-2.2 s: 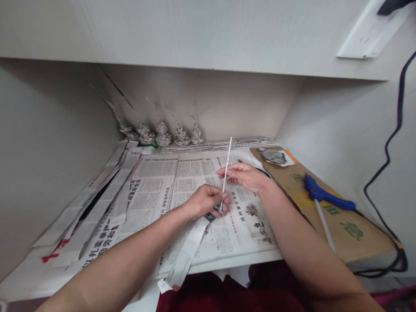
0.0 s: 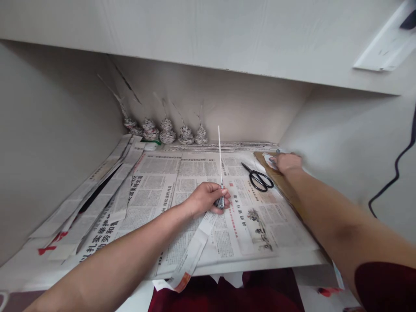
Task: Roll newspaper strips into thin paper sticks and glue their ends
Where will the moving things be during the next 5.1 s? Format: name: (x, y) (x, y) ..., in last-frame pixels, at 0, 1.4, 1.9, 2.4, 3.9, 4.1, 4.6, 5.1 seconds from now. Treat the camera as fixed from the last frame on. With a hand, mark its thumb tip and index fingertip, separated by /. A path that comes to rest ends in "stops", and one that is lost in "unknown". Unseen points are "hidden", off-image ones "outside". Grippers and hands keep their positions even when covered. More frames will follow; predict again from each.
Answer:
left hand: (229, 189)/(228, 197) (233, 195)/(230, 203) (234, 198)/(230, 208) stops
right hand: (271, 158)/(277, 162) (224, 176)/(221, 180) (226, 176)/(225, 179) (229, 170)/(227, 173) (227, 176)/(224, 180) stops

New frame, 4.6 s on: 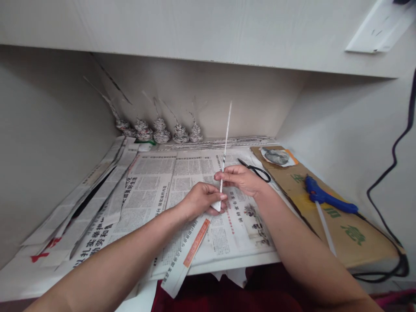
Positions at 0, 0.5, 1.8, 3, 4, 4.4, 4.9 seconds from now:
right hand: (220, 174)/(219, 177) (220, 172)/(219, 174) (220, 175)/(218, 177) (275, 157)/(276, 156) (222, 166)/(216, 169) (224, 168)/(220, 171) (220, 171)/(219, 177)

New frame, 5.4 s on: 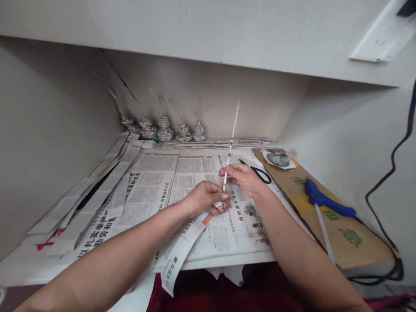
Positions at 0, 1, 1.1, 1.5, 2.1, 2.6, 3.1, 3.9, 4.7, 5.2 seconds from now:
newspaper strip rolled into a thin stick: (226, 176) (227, 171) (226, 168) (228, 165) (230, 160) (228, 153) (232, 153) (235, 149) (239, 147) (239, 147)

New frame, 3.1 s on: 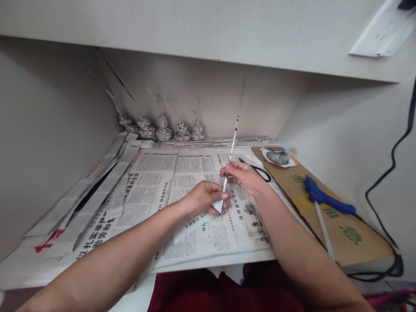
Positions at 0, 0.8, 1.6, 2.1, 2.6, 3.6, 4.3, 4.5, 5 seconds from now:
newspaper strip rolled into a thin stick: (231, 152) (234, 148) (238, 146) (238, 146) (237, 147) (258, 172) (222, 209) (226, 212) (218, 220)
left hand: (232, 195)/(229, 202) (231, 196)/(228, 202) (231, 196)/(228, 201) (230, 194)/(229, 198) (230, 195)/(229, 197) (178, 161)/(177, 160) (144, 150)/(149, 153) stops
right hand: (227, 167)/(223, 170) (228, 166)/(223, 170) (230, 165)/(226, 169) (229, 165)/(225, 170) (229, 166)/(224, 170) (220, 166)/(215, 165) (203, 228)/(197, 207) (224, 214)/(223, 212) (213, 222)/(214, 220)

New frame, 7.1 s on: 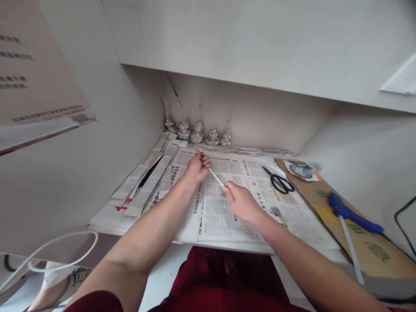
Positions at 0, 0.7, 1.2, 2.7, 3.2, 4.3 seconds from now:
newspaper strip rolled into a thin stick: (244, 212) (240, 204) (246, 213) (257, 206) (258, 212) (260, 210)
left hand: (200, 150)/(203, 155) (204, 152)/(206, 155) (209, 152)/(212, 158) (204, 151)/(210, 156) (205, 151)/(210, 157) (216, 160)/(220, 165)
right hand: (224, 188)/(225, 195) (225, 184)/(225, 189) (225, 184)/(225, 191) (257, 210)/(257, 211) (261, 212)/(254, 221) (235, 188)/(236, 193)

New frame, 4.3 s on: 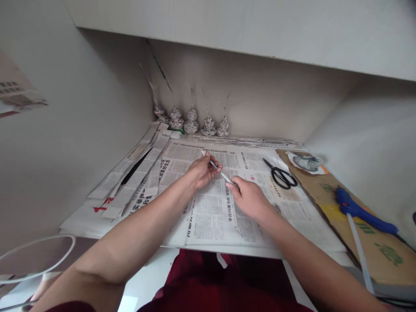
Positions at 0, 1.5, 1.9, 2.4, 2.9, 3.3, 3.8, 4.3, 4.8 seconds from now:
newspaper strip rolled into a thin stick: (257, 210) (253, 216) (251, 211) (252, 214) (255, 215) (259, 225) (255, 218) (251, 222) (252, 223)
left hand: (208, 152)/(213, 159) (200, 145)/(205, 152) (199, 144)/(203, 151) (201, 145)/(206, 152) (203, 146)/(208, 153) (208, 149)/(213, 156) (210, 150)/(215, 158) stops
right hand: (230, 184)/(231, 190) (243, 206)/(244, 217) (245, 204)/(241, 218) (243, 202)/(240, 216) (240, 195)/(239, 206) (232, 188)/(231, 199) (228, 186)/(230, 190) (227, 188)/(229, 197) (224, 182)/(225, 191)

